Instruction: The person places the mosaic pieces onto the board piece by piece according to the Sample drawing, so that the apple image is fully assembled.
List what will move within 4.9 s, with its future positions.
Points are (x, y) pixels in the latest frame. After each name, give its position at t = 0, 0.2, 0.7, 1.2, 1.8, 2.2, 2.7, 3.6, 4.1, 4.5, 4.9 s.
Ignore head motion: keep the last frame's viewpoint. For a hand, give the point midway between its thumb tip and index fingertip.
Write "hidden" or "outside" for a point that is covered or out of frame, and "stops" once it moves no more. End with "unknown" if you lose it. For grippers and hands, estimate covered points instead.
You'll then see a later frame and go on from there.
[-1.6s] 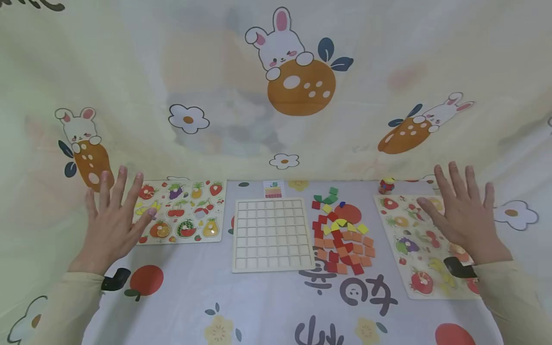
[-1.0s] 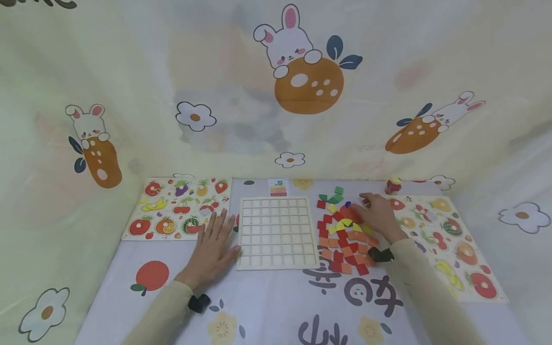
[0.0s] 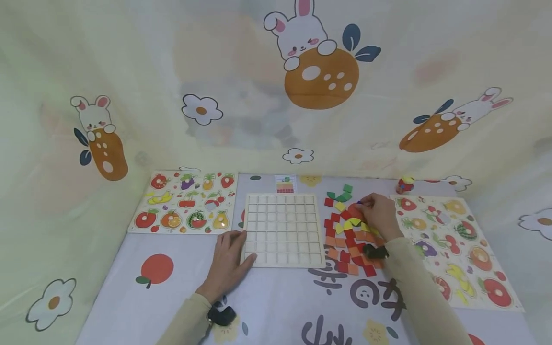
blue semicircle mosaic piece: (356, 203) (359, 203) (348, 200) (316, 193) (274, 204) (271, 208) stops
green quarter-circle mosaic piece: (330, 196) (330, 196) (330, 196) (330, 196) (330, 196) (330, 196) (330, 196) (332, 196) (332, 195) (330, 185) (314, 186)
right hand: (365, 202) (365, 203) (353, 198) (325, 193) (283, 205) (280, 209) (281, 209) (341, 194) (338, 195) (333, 183) (322, 184)

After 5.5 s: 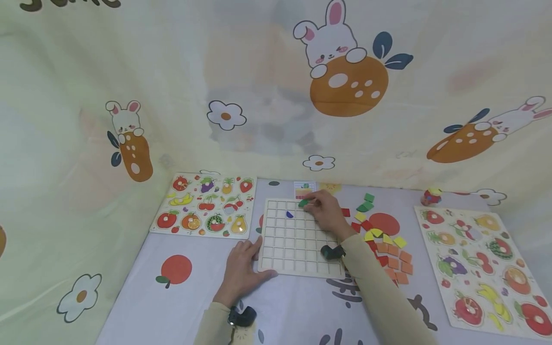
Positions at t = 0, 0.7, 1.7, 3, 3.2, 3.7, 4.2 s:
green quarter-circle mosaic piece: (369, 197) (369, 197) (369, 198) (360, 194) (357, 191) (325, 196) (310, 206)
right hand: (312, 202) (311, 204) (380, 197) (368, 191) (362, 188) (333, 195) (319, 205)

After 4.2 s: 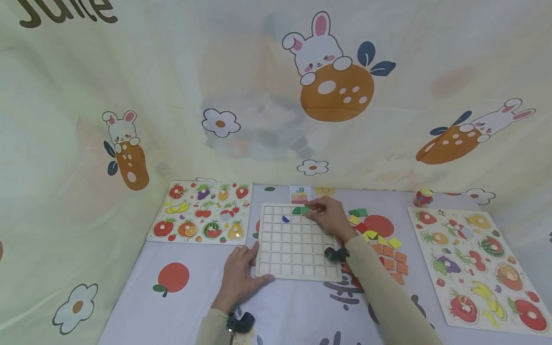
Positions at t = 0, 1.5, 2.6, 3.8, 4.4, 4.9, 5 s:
green quarter-circle mosaic piece: (354, 213) hidden (353, 210) (321, 207) (306, 218) stops
right hand: (314, 208) (344, 203) (354, 209) (327, 207) (314, 216) stops

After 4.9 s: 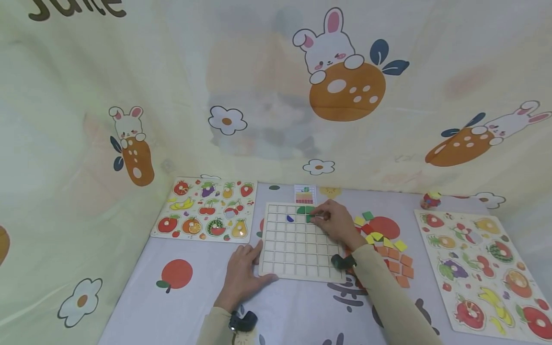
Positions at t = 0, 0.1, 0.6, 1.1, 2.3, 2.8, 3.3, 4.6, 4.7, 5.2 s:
green quarter-circle mosaic piece: (367, 216) (367, 216) (368, 216) (368, 216) (322, 208) (303, 214) (301, 217) stops
right hand: (318, 216) (319, 216) (354, 206) (372, 214) (331, 206) (312, 213) (309, 216) (361, 216) (361, 217) (365, 212)

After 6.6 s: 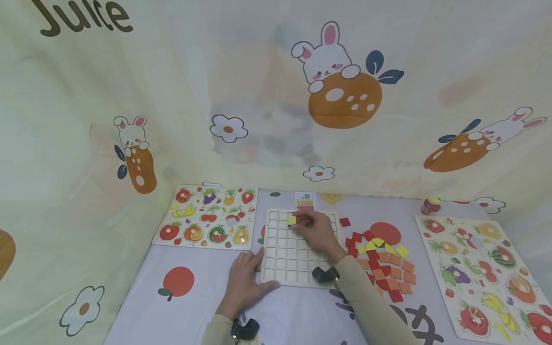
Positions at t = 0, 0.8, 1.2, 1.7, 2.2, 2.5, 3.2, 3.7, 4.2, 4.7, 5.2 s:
yellow square mosaic piece: (292, 220) (273, 232) stops
yellow square mosaic piece: (378, 241) (378, 241) (378, 241) (378, 241) (377, 242) (377, 242) (376, 242) (378, 241) (376, 232) (331, 216) (292, 218)
right hand: (301, 219) (283, 231) (283, 231) (282, 230) (332, 223) (368, 234) (374, 237) (383, 241) (378, 230) (336, 213) (300, 217)

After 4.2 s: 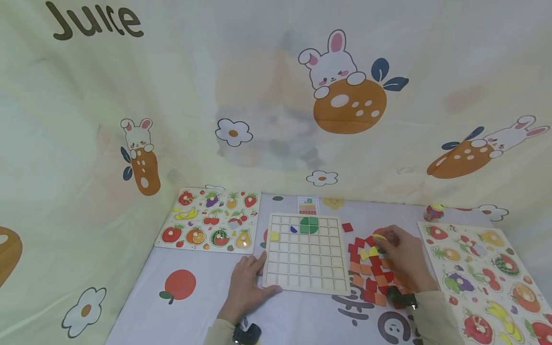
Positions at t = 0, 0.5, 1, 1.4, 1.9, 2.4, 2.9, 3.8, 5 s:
yellow square mosaic piece: (379, 237) (333, 220) (295, 221) (274, 230) (272, 235) (271, 233) (270, 232) (275, 233) (284, 236)
right hand: (380, 235) (339, 218) (302, 221) (283, 230) (281, 234) (280, 232) (278, 232) (282, 231) (291, 235)

